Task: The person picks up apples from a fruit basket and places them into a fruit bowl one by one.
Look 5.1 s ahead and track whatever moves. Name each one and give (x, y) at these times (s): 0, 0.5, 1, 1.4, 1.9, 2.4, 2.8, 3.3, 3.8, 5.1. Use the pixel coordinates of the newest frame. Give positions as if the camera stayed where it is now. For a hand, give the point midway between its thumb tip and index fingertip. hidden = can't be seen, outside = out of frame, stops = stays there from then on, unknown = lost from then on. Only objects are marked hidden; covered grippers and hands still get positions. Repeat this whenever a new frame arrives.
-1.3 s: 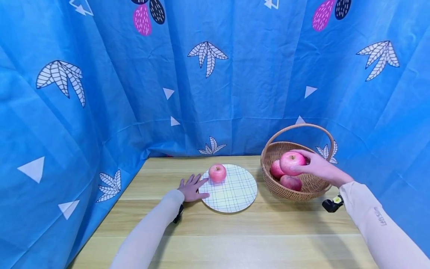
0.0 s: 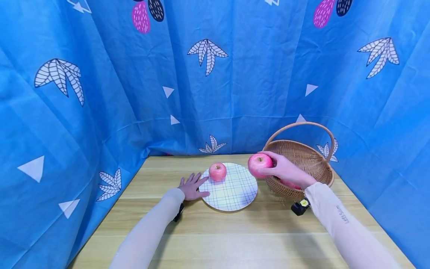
red apple: (260, 165) (248, 165) (243, 166) (241, 167) (238, 169) stops
right hand: (256, 162) (244, 162) (239, 163) (237, 163) (235, 165) (234, 165) stops

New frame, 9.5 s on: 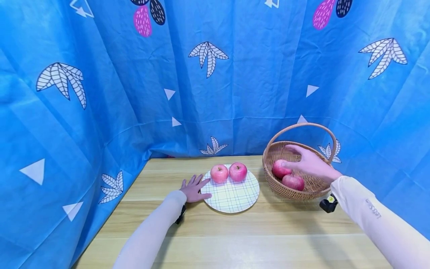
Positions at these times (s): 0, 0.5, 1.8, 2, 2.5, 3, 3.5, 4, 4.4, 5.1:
right hand: (282, 156) (291, 157) (292, 172) (292, 174) (292, 178) (297, 180) (298, 181) (294, 182) stops

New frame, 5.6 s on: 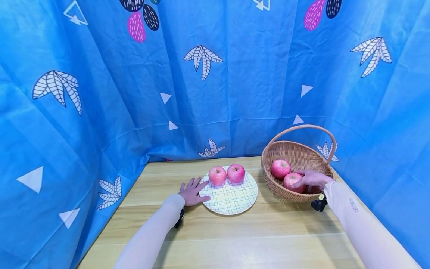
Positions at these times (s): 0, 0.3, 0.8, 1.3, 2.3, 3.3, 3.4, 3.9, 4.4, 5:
pinkish-red apple: (294, 182) (292, 180) (291, 177) (293, 172) (292, 168) (275, 170) (272, 172) (259, 175) (249, 180) (237, 185)
right hand: (290, 182) (289, 179) (288, 175) (289, 170) (288, 166) (271, 170) (269, 171) (255, 175) (244, 179) (234, 183)

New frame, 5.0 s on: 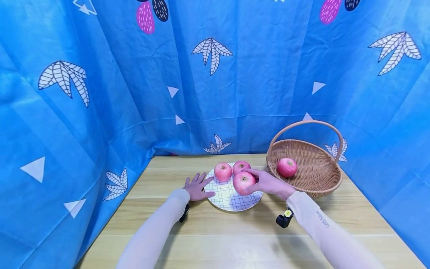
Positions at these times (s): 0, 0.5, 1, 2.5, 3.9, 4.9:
pinkish-red apple: (244, 183) (236, 185) (232, 186) (228, 187) stops
right hand: (240, 181) (232, 183) (227, 185) (224, 186) (241, 179) (262, 170)

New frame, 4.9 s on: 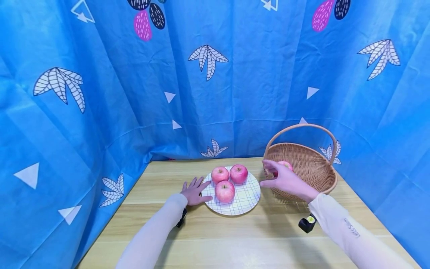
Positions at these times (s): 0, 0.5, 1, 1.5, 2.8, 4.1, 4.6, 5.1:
right hand: (258, 172) (271, 166) (281, 161) (288, 159) (290, 164) (288, 171) (290, 164) (288, 162)

